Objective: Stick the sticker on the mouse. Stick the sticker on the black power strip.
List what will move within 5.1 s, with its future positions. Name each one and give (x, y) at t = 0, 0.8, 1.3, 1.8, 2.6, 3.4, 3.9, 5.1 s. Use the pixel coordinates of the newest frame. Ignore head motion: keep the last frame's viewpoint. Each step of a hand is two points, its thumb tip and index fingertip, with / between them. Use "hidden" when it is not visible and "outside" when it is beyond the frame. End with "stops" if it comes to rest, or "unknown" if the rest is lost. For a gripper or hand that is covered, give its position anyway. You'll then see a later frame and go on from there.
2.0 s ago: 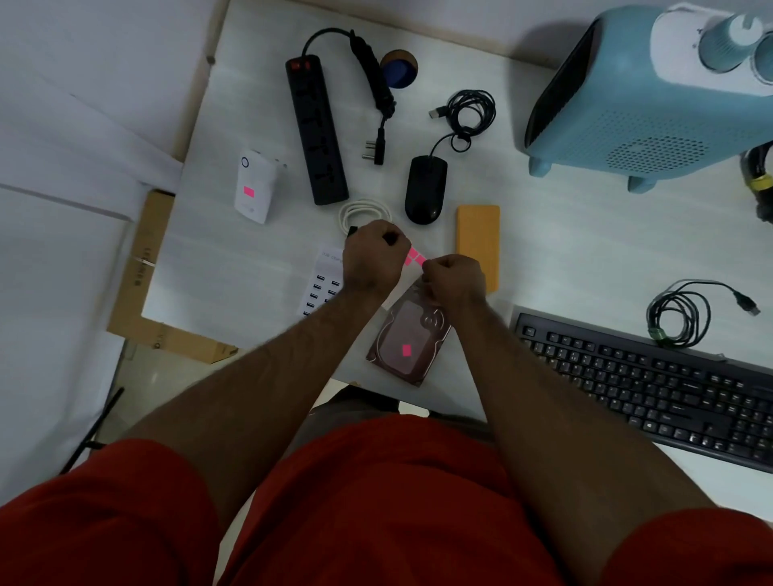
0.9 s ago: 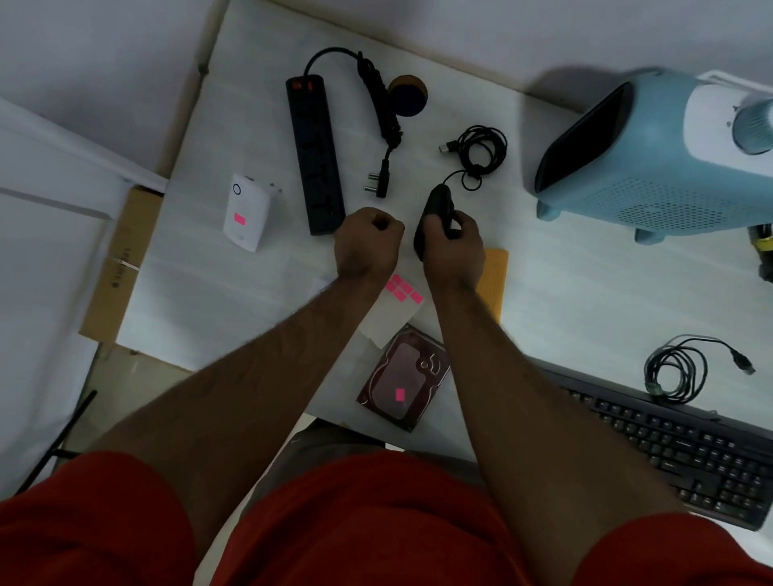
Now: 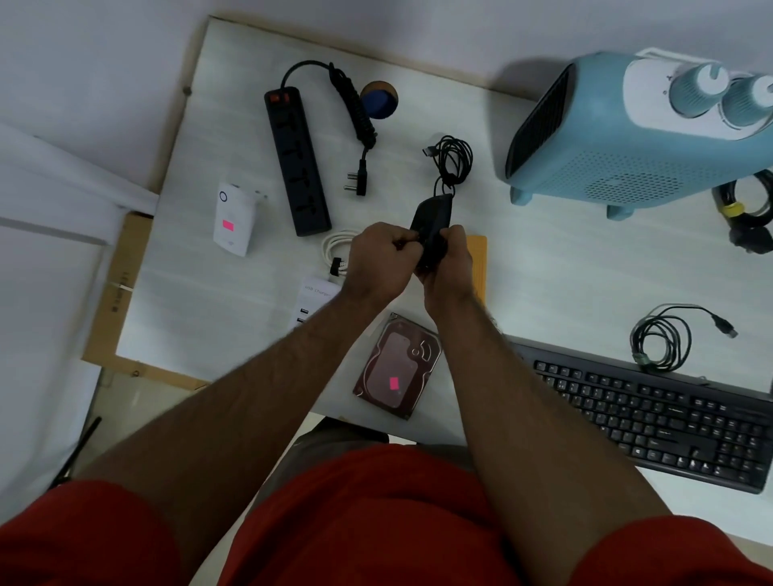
black wired mouse: (431, 231) (410, 232) stops
white sheet of pink stickers: (381, 294) (381, 294) (381, 294) (366, 302) (367, 329) (347, 356) (269, 305) (246, 254)
left hand: (410, 241)/(420, 241) (367, 257)/(378, 246) (369, 282)/(375, 274) (372, 304)/(370, 294) (354, 316)/(362, 292) (344, 322)/(339, 305) (267, 269)/(271, 273) (249, 189)/(255, 195)
right hand: (439, 235)/(418, 230) (406, 235)/(425, 223) (410, 275)/(437, 260) (385, 299)/(397, 281) (376, 300)/(384, 294) (353, 317)/(347, 314) (298, 277)/(295, 284) (287, 209)/(323, 180)

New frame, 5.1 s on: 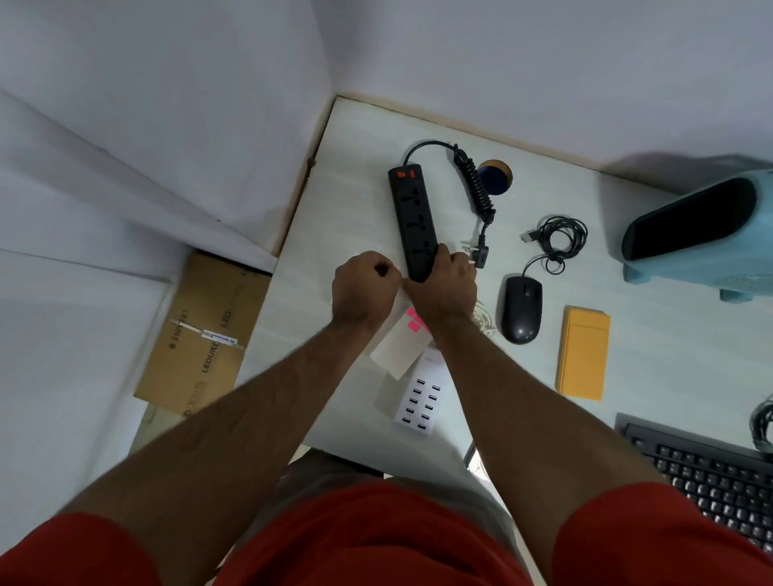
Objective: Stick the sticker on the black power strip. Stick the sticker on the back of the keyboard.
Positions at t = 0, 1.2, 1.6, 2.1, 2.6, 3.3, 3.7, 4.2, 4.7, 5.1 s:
black power strip: (414, 222) (439, 212) (436, 215) (423, 207) (427, 219) stops
white sheet of pink stickers: (402, 342) (402, 342) (402, 342) (402, 342) (416, 335) (402, 334) (390, 346) (466, 439) (604, 519) (651, 520)
left hand: (391, 267)/(392, 272) (431, 250)/(435, 239) (406, 248)/(417, 250) (389, 261)/(402, 264) (399, 324)/(400, 319) (384, 347)/(386, 337) (373, 348)/(377, 336) (459, 392)/(457, 375) (570, 455)/(570, 448) (601, 459)/(599, 453)
right hand: (408, 280)/(441, 252) (459, 242)/(431, 236) (447, 245)/(431, 244) (420, 269)/(445, 234) (410, 335)/(427, 313) (407, 333)/(420, 300) (403, 330)/(408, 328) (467, 399)/(463, 406) (570, 457)/(568, 464) (600, 455)/(592, 458)

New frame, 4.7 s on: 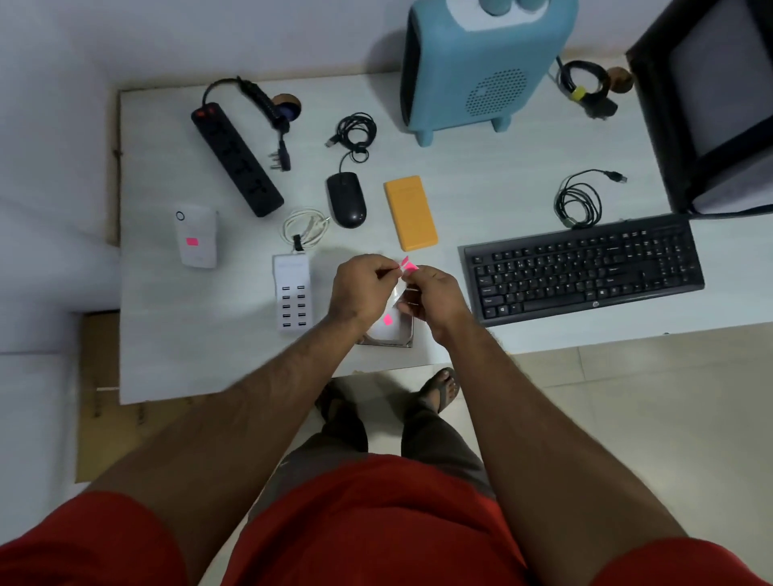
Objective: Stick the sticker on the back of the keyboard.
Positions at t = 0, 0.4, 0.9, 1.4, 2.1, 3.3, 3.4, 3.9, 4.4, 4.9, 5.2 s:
black keyboard: (583, 269) (583, 269) (583, 269) (583, 269) (583, 269) (583, 269) (583, 269) (583, 269) (581, 265) (593, 254) (650, 178)
white sheet of pink stickers: (401, 280) (432, 275) (426, 260) (410, 252) (412, 260) (415, 259) (412, 260) (406, 276) (382, 261) stops
left hand: (395, 271)/(397, 268) (427, 267)/(428, 266) (417, 256)/(421, 259) (404, 260)/(406, 265) (402, 262)/(411, 265) (411, 251)/(414, 254) (407, 251)/(411, 256) (401, 258)/(405, 258) (459, 268)/(463, 273) (488, 221)/(495, 223) (592, 144)/(596, 146)
right hand: (406, 278)/(401, 281) (430, 268)/(426, 273) (424, 260)/(423, 265) (416, 256)/(413, 261) (416, 256)/(411, 266) (418, 259)/(414, 262) (417, 261)/(413, 262) (426, 277)/(427, 279) (468, 302)/(505, 264) (511, 267)/(543, 229) (681, 166)/(676, 157)

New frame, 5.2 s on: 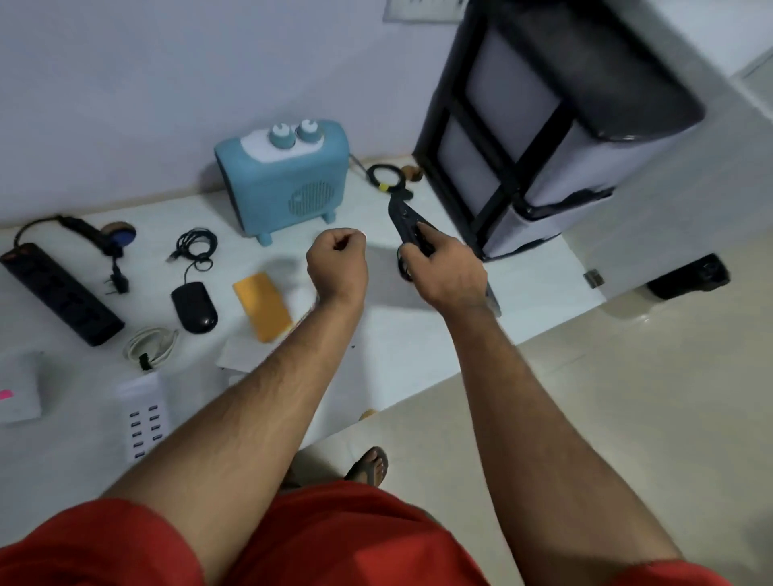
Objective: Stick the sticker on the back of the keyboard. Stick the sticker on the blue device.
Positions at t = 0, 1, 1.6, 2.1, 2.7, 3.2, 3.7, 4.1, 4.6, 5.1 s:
black keyboard: (429, 248) (547, 214) (557, 218) (531, 220) (430, 297) (424, 313) (415, 315) stops
white sheet of pink stickers: (245, 354) (245, 354) (245, 354) (245, 354) (245, 354) (245, 354) (267, 363) (273, 367) (276, 349) (276, 337)
small pink sticker: hidden hidden (563, 188) (540, 193) hidden hidden hidden hidden hidden hidden
left hand: (360, 239)/(363, 240) (539, 186)/(540, 187) (548, 213)/(561, 178) (509, 206)/(521, 181) (349, 276)/(355, 286) (330, 330)/(331, 335) (239, 344)/(249, 340) (247, 365)/(257, 349) (267, 340)/(275, 328) (267, 316)/(270, 312)
right hand: (410, 247)/(413, 240) (580, 169)/(557, 155) (596, 165)/(573, 156) (555, 169)/(536, 154) (356, 327)/(370, 288) (341, 379)/(351, 339) (275, 352)/(288, 343) (275, 362)/(281, 349) (275, 341)/(272, 327) (274, 322)/(269, 319)

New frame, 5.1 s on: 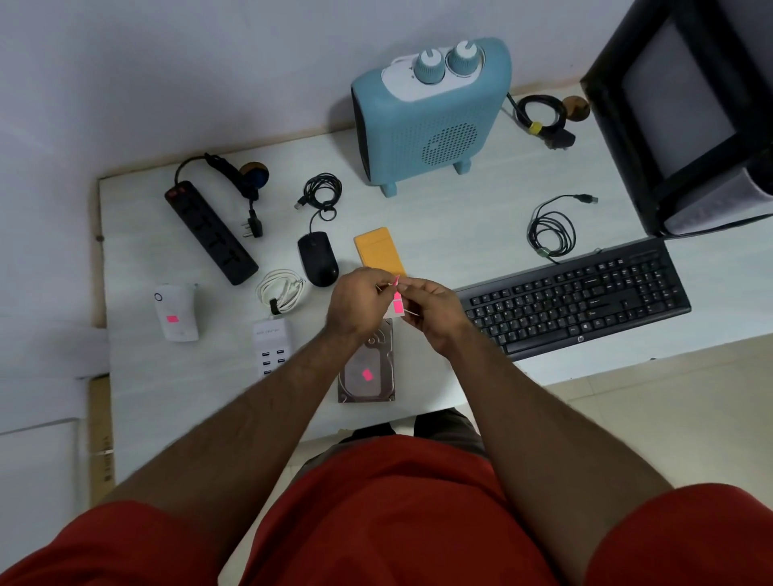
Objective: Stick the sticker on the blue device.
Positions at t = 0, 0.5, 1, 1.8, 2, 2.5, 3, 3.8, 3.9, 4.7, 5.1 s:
blue fan heater: (430, 115) (430, 115) (430, 115) (436, 100) (435, 102) (450, 110) (449, 109) (487, 99) (512, 92) (535, 57) (539, 31)
white sheet of pink stickers: (396, 303) (383, 331) stops
small pink sticker: hidden (385, 288) (393, 260) (362, 117) (359, 113) (366, 107) (359, 108) (403, 56) (409, 45) outside outside
left hand: (392, 284)/(395, 278) (379, 288)/(380, 290) (389, 254)/(390, 256) (356, 124)/(364, 129) (353, 120)/(361, 123) (361, 114)/(369, 124) (354, 112)/(362, 123) (397, 59)/(403, 60) (414, 45)/(419, 47) outside outside
right hand: (398, 289)/(393, 284) (407, 309)/(401, 303) (423, 266)/(415, 254) (390, 121)/(375, 50) (385, 129)/(370, 62) (399, 139)/(390, 73) (395, 146)/(384, 77) (519, 49)/(564, 2) (564, 50)/(601, 23) outside/(610, 8) outside/(601, 1)

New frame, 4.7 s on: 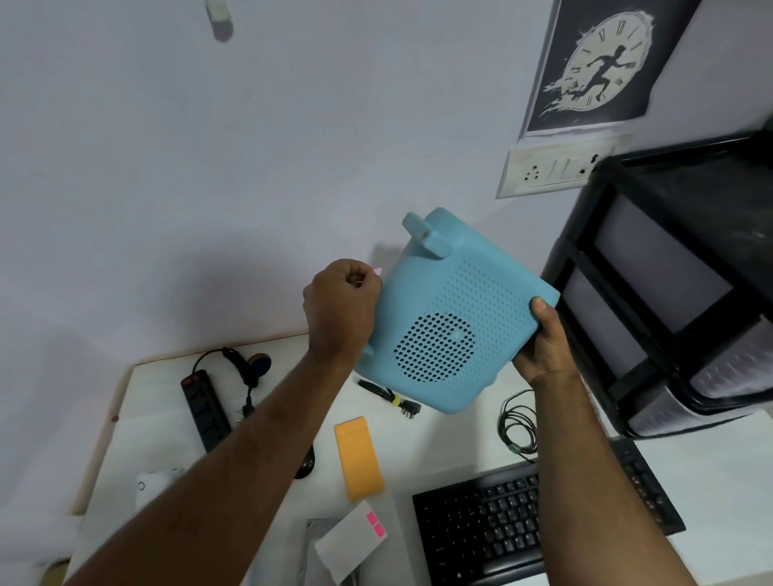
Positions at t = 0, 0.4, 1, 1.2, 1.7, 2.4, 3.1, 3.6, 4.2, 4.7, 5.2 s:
blue fan heater: (455, 312) (448, 303) (454, 301) (454, 299) (498, 240) (418, 315) (407, 339) (398, 366) (416, 351) (415, 335) (410, 350)
left hand: (368, 273)/(374, 274) (370, 274)/(380, 273) (350, 287)/(374, 277) (352, 287)/(369, 279) (415, 264)/(413, 242) (380, 344)/(377, 343) (371, 378)/(358, 362) (358, 409)/(352, 394) (379, 389)/(368, 374) (371, 374)/(364, 367) (331, 476)/(327, 470)
right hand: (524, 301)/(500, 287) (515, 290)/(496, 279) (518, 286)/(496, 274) (514, 282)/(498, 276) (546, 215)/(559, 193) (394, 306)/(408, 245) (356, 362)/(351, 313) (342, 391)/(342, 340) (362, 372)/(363, 323) (361, 362)/(365, 308) (355, 466)/(365, 453)

